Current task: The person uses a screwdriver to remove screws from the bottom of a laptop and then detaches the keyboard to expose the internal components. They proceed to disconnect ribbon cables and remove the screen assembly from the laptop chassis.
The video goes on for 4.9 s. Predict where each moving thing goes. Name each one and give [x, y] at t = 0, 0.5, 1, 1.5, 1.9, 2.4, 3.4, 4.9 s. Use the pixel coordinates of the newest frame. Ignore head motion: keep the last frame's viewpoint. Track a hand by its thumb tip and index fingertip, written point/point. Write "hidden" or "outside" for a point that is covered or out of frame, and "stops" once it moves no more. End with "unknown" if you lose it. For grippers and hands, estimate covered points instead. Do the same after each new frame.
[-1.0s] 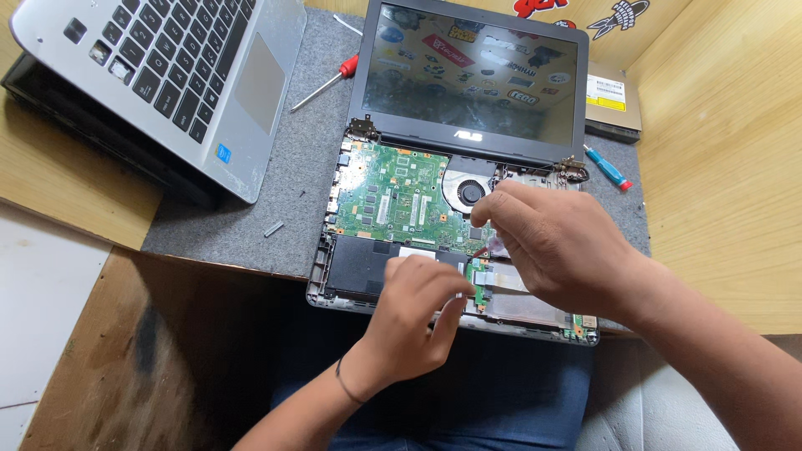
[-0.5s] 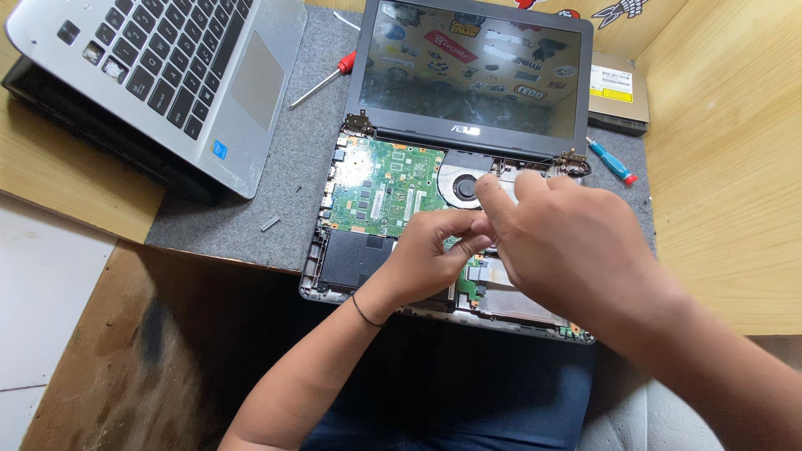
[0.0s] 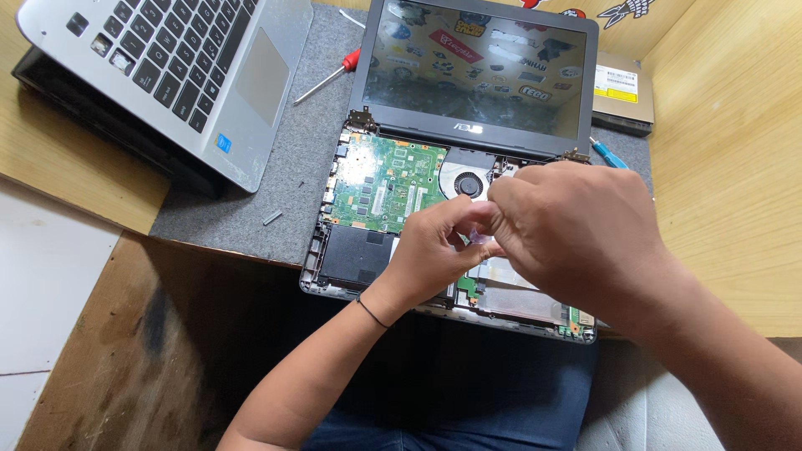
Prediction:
left hand: [501, 248]/[497, 223] [492, 236]/[474, 229] [501, 249]/[489, 227] [497, 245]/[483, 233] [479, 244]/[474, 233] [488, 240]/[480, 234] [494, 246]/[492, 233] [482, 243]/[491, 232]
right hand: [501, 214]/[526, 225] [543, 226]/[479, 221] [478, 215]/[521, 224] [492, 230]/[501, 228] [472, 232]/[491, 230] [524, 251]/[487, 242] [491, 221]/[511, 219] [545, 233]/[498, 243]

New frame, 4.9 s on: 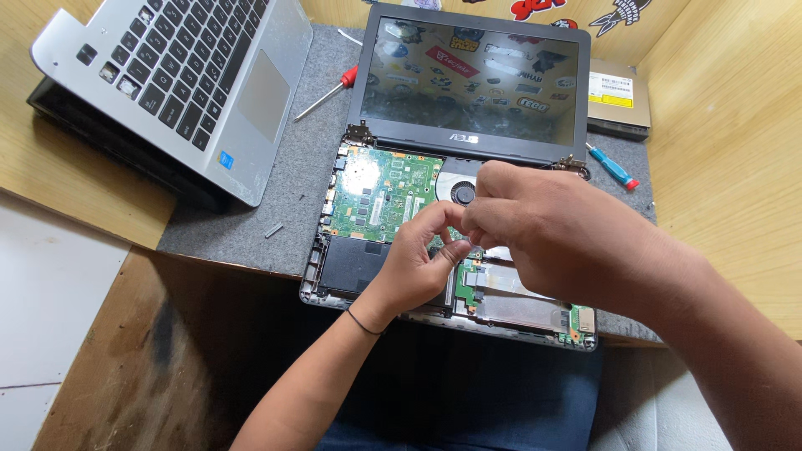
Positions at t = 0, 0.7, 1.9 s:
small screwdriver with translucent purple handle: [466, 239] hidden [473, 255]
left hand: [468, 243]/[475, 232] [493, 249]/[477, 243] [331, 277]/[335, 264]
right hand: [526, 230]/[480, 242] [453, 235]/[511, 240] [493, 240]/[508, 245]

